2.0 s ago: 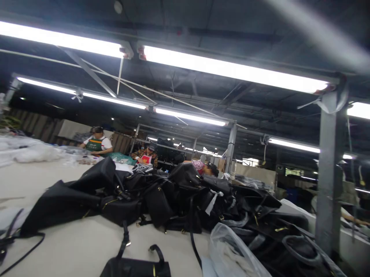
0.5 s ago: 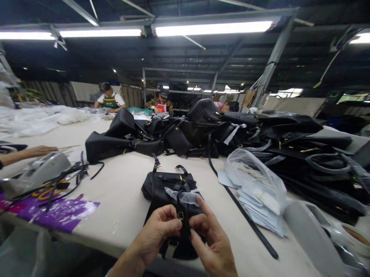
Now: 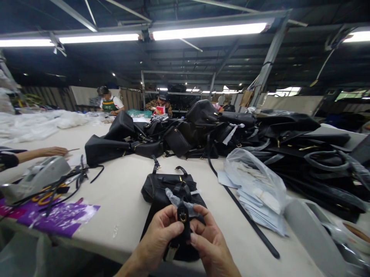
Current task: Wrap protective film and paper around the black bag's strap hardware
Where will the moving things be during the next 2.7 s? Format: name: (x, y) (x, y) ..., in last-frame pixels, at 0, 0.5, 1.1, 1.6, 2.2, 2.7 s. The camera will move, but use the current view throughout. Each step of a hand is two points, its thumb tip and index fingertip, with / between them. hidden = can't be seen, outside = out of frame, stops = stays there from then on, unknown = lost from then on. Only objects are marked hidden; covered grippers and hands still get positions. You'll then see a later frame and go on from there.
left hand: (187, 224)/(181, 225) (190, 232)/(187, 226) (185, 227)/(182, 231) (183, 232)/(181, 225) (185, 231)/(178, 228) (181, 247)/(180, 229)
right hand: (193, 236)/(194, 209) (193, 232)/(197, 211) (194, 229)/(196, 211) (198, 236)/(187, 235) (186, 234)/(180, 239) (190, 237)/(186, 244)

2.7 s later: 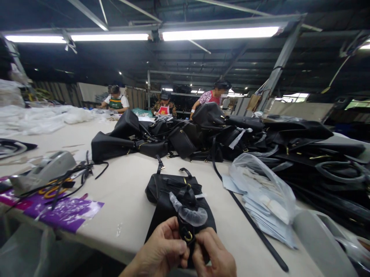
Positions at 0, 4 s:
left hand: (188, 252)/(186, 232) (171, 218)/(182, 211)
right hand: (195, 242)/(191, 248) (203, 231)/(198, 215)

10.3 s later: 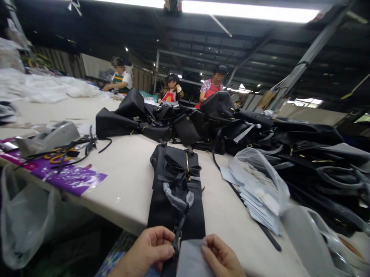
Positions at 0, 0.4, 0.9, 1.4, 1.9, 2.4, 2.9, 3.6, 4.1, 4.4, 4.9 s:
translucent white paper sheet: (192, 259) (185, 253) (183, 246) (199, 242) (181, 244) (181, 246) (181, 244) (183, 243) (181, 243) (180, 241) (178, 245)
left hand: (177, 254)/(178, 246) (177, 258)/(173, 243) (173, 265)/(169, 243) (163, 224)/(168, 237) (184, 245)/(186, 237) (182, 256)/(185, 235) (182, 256)/(183, 234) (183, 275)/(192, 242) (178, 270)/(187, 242) (172, 270)/(178, 245) (161, 271)/(167, 265)
right hand: (199, 245)/(200, 252) (194, 232)/(194, 243) (182, 235)/(186, 220) (201, 223)/(199, 207) (185, 234)/(191, 214) (190, 231)/(193, 215) (189, 238)/(195, 218) (186, 249)/(192, 231) (192, 238)/(190, 232) (181, 225)/(189, 212) (181, 215)/(185, 209)

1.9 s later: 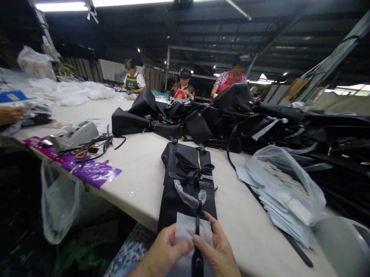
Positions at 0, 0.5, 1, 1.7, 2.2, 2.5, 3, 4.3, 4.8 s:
left hand: (194, 244)/(196, 235) (193, 255)/(196, 233) (192, 255)/(193, 233) (193, 273)/(203, 242) (188, 268)/(198, 241) (182, 266)/(188, 242) (171, 266)/(177, 261) unknown
right hand: (196, 233)/(202, 213) (201, 231)/(205, 214) (199, 237)/(206, 218) (197, 248)/(203, 230) (203, 237)/(201, 231) (191, 223)/(200, 211) (191, 214)/(196, 207) (192, 216)/(196, 201) (199, 215)/(196, 204)

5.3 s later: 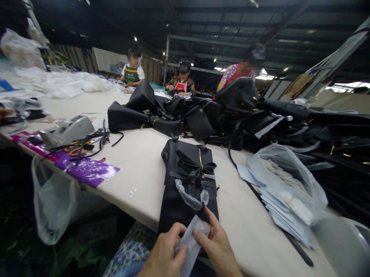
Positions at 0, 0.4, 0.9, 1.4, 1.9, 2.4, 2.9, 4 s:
translucent white paper sheet: (190, 243) (185, 244) (186, 246) (188, 244) (186, 250) (186, 234) (189, 223) (177, 249)
left hand: (186, 250)/(191, 247) (191, 239)/(188, 239) (194, 246)/(189, 243) (192, 247)/(191, 245) (190, 249)/(180, 254) (180, 254)/(189, 230) (186, 235)/(191, 227) (169, 244)/(168, 245)
right hand: (192, 228)/(200, 207) (207, 222)/(200, 213) (193, 236)/(191, 225) (193, 230)/(193, 227) (195, 227)/(193, 221) (196, 222)/(189, 225) (195, 221)/(192, 233) (197, 218)/(202, 220)

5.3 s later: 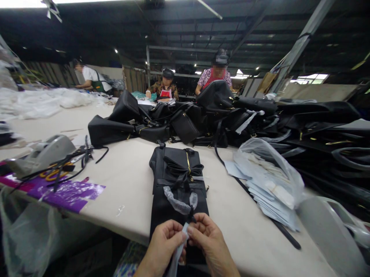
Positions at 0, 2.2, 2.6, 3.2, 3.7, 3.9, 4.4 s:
translucent white paper sheet: (179, 249) hidden (177, 253) (179, 255) (178, 255) (179, 254) (176, 256)
right hand: (190, 225)/(195, 221) outside (227, 257)/(229, 276) (186, 230)/(192, 246) (185, 234)/(189, 249) (185, 235)/(189, 248) (184, 233)/(187, 236)

